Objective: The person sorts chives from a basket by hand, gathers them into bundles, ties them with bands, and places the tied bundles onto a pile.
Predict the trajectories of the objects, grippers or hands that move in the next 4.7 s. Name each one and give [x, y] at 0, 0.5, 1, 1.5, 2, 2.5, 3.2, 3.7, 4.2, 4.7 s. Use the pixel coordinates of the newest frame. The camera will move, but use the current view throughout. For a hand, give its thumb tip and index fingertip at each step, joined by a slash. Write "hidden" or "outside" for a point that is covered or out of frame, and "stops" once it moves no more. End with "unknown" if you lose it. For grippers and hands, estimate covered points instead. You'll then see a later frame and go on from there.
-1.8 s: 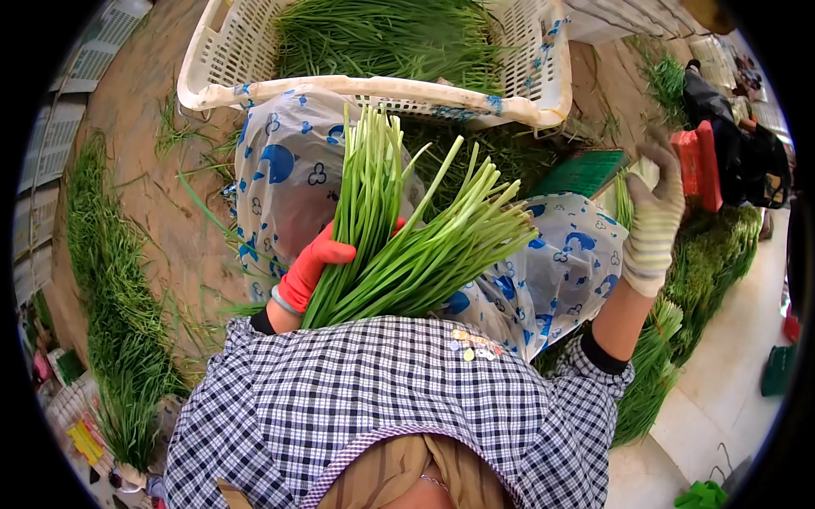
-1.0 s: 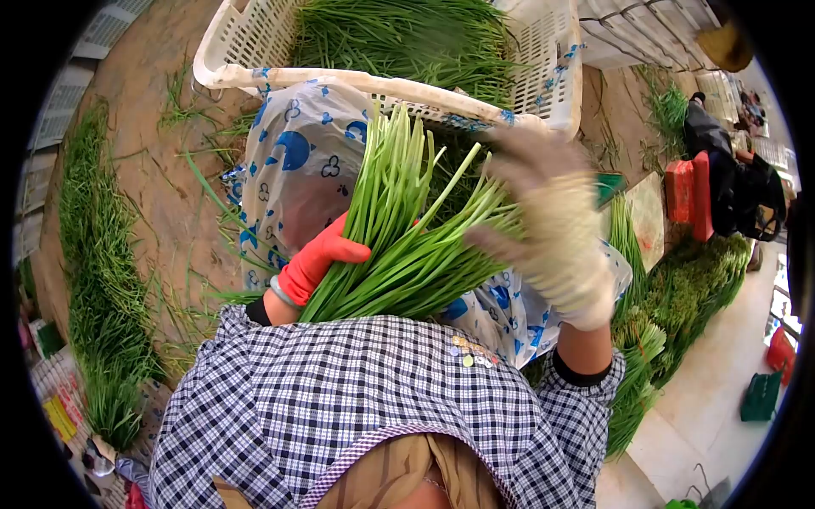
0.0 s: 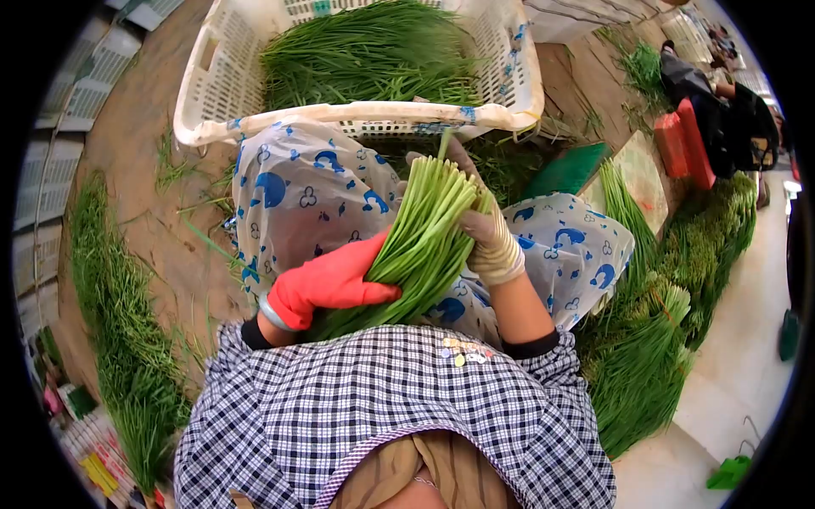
bunch of green chives: [414, 255] [393, 278] [390, 282] [378, 258] [390, 266] [381, 271] [556, 182] [468, 199] [388, 262] [363, 290]
left hand: [401, 302]/[423, 227] [408, 255]/[406, 207] [406, 269]/[411, 215] [402, 256]/[409, 192] [419, 254]/[424, 202] [425, 250]/[428, 224] [373, 193]/[381, 175] [450, 185]/outside [356, 219]/[441, 233] [306, 225]/[397, 200]
right hand: [474, 212]/[445, 143] [438, 214]/[477, 124] [437, 225]/[480, 124] [428, 187]/[429, 159] [468, 190]/[450, 165] [434, 204]/[428, 166] [719, 211]/[721, 193] [717, 147]/[700, 79] [466, 137]/[442, 138] [383, 300]/[335, 278]

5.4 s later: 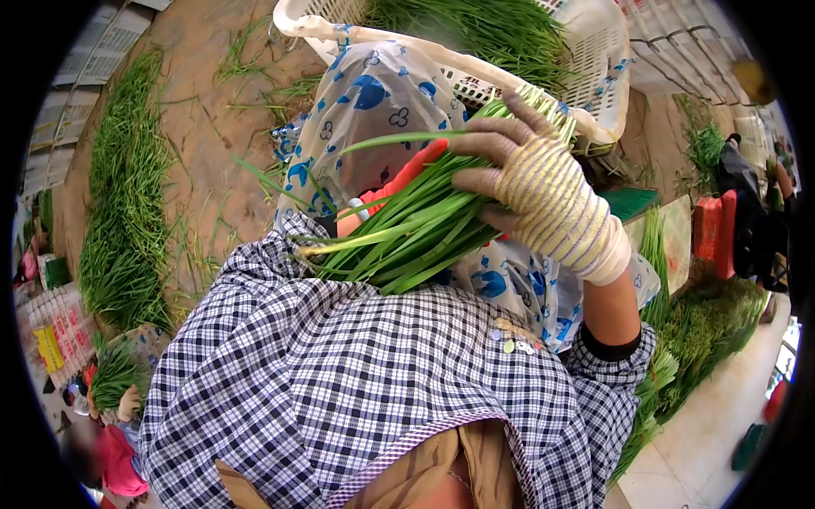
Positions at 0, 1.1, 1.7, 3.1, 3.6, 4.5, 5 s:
bunch of green chives: [439, 210] [475, 186] [471, 187] [506, 165] [507, 168] [489, 169] [477, 170]
left hand: [390, 152]/[479, 137] [444, 169]/[522, 182] [409, 182]/[484, 177] [417, 214]/[478, 139] [430, 168]/[487, 159] [420, 179]/[478, 161] [428, 186]/[484, 168]
right hand: [488, 206]/[463, 182] [640, 178]/[647, 156] [657, 106]/[636, 87] [604, 121]/[580, 106] [637, 150]/[643, 142] [686, 142]/[674, 130] [487, 156]/[536, 109]

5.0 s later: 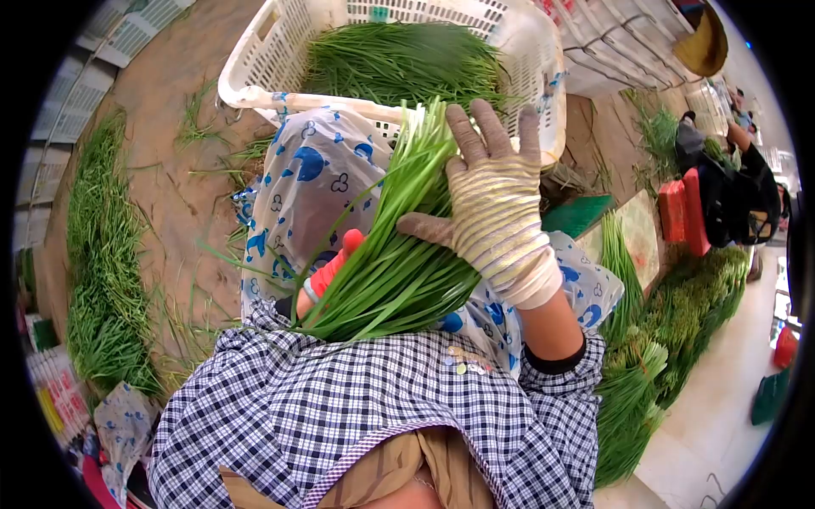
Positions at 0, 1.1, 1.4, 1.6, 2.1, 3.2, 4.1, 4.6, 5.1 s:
bunch of green chives: [407, 229] [428, 224] [407, 225] [406, 228] [412, 222] [458, 264] [434, 290] [604, 182] [665, 152]
left hand: [362, 253]/[415, 225] [382, 235]/[442, 219] [376, 238]/[437, 215] [370, 233]/[435, 209] [341, 253]/[421, 204] [452, 255]/[473, 210] [428, 273]/[452, 254] [338, 170]/[359, 145] [427, 211]/[460, 214]
right hand: [415, 213]/[458, 157] [583, 197]/[594, 171] [452, 208]/[457, 193] [453, 210]/[450, 176] [479, 187]/[483, 156] [538, 206]/[506, 163] [494, 248]/[481, 169] [762, 281]/[768, 260] unknown

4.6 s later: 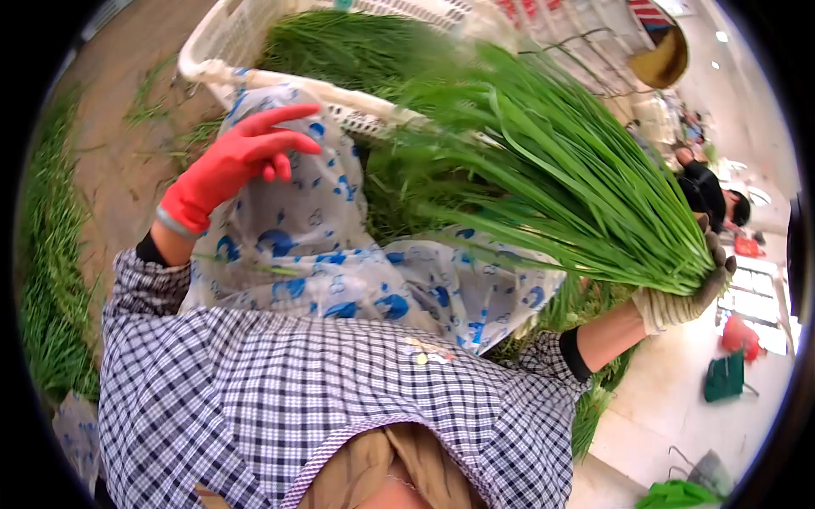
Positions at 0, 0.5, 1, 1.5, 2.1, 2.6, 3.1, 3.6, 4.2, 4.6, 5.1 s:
bunch of green chives: [567, 178] [644, 156] [407, 152] [404, 148] [393, 147] [390, 130] [387, 136] [380, 134] [383, 127] stops
left hand: [295, 148]/[318, 123] [402, 195]/[430, 201] [340, 207]/[364, 204] [370, 221]/[398, 235] [372, 233]/[381, 227] [393, 260]/[396, 236] [385, 263]/[393, 242] stops
right hand: [722, 275]/[727, 257] [737, 168]/[762, 169] [356, 267]/[340, 257] [437, 213]/[431, 195] [418, 209]/[417, 195] [389, 211]/[393, 196] [470, 84]/[475, 76] [447, 96]/[452, 89] [437, 85]/[443, 82] [498, 72]/[501, 75] [415, 64]/[413, 54]

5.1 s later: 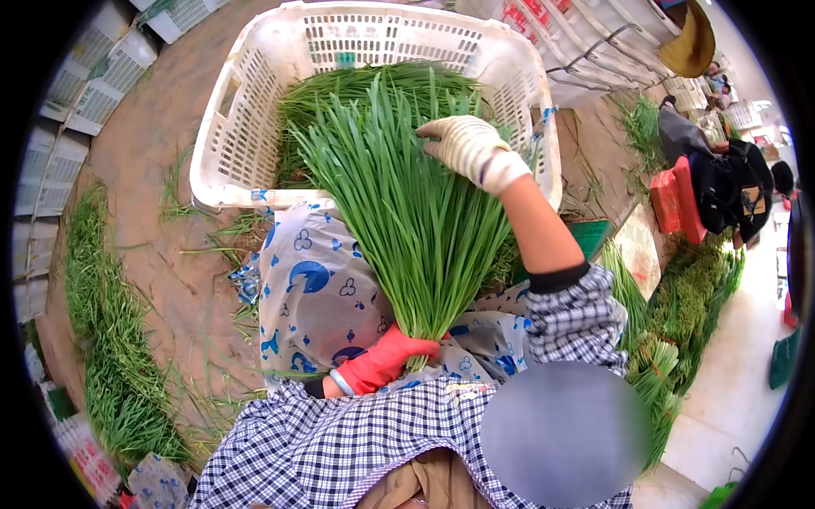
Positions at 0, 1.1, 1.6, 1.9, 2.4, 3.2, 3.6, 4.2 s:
bunch of green chives: [410, 216] [408, 214] [411, 215] [407, 217] [410, 217] [455, 232] [730, 318] [669, 320]
left hand: [438, 347]/[444, 325] [440, 351]/[446, 332] [439, 348]/[444, 330] [439, 349]/[445, 333] [439, 351]/[446, 334] [404, 355]/[415, 354] [686, 374]/[627, 291] [494, 318]/[500, 282]
right hand: [426, 147]/[422, 133] [430, 163]/[437, 153] [485, 110]/[486, 110] [427, 143]/[438, 137] [435, 152]/[446, 151] [396, 337]/[371, 333] [705, 342]/[738, 312] [650, 275]/[657, 258]

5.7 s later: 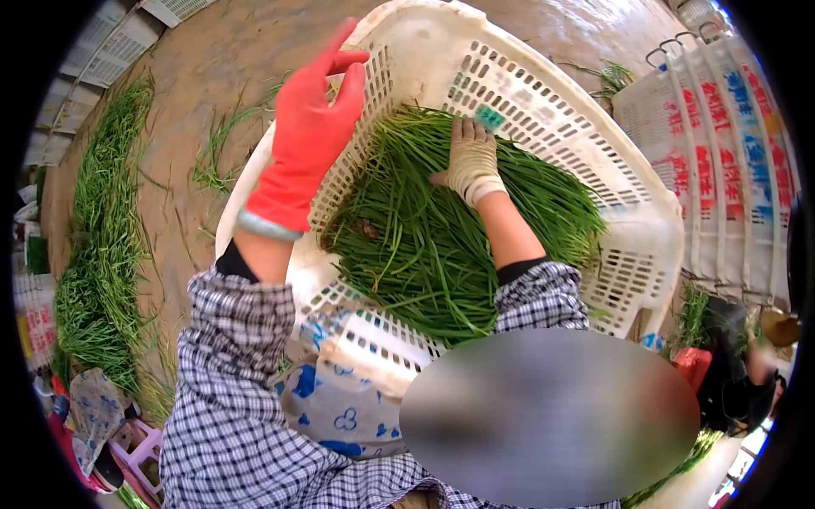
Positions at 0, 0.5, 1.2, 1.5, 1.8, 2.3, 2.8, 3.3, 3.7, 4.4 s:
bunch of green chives: [499, 172] [485, 169] [536, 200] [504, 210] [545, 267] [545, 291] [611, 373] outside outside outside
left hand: [357, 70]/[358, 26] [377, 84]/[379, 38] [458, 255]/[472, 155] [530, 296]/[547, 214] [549, 183]/[573, 189] [583, 247]/[575, 251] [645, 352]/[645, 336] outside outside outside
right hand: [435, 179]/[463, 117] [437, 170]/[457, 139] [532, 210]/[528, 182] [511, 240]/[571, 147] [588, 317]/[660, 208] [588, 257]/[596, 257] [620, 411]/[696, 372] outside [581, 502]/[582, 480] outside/[536, 498]

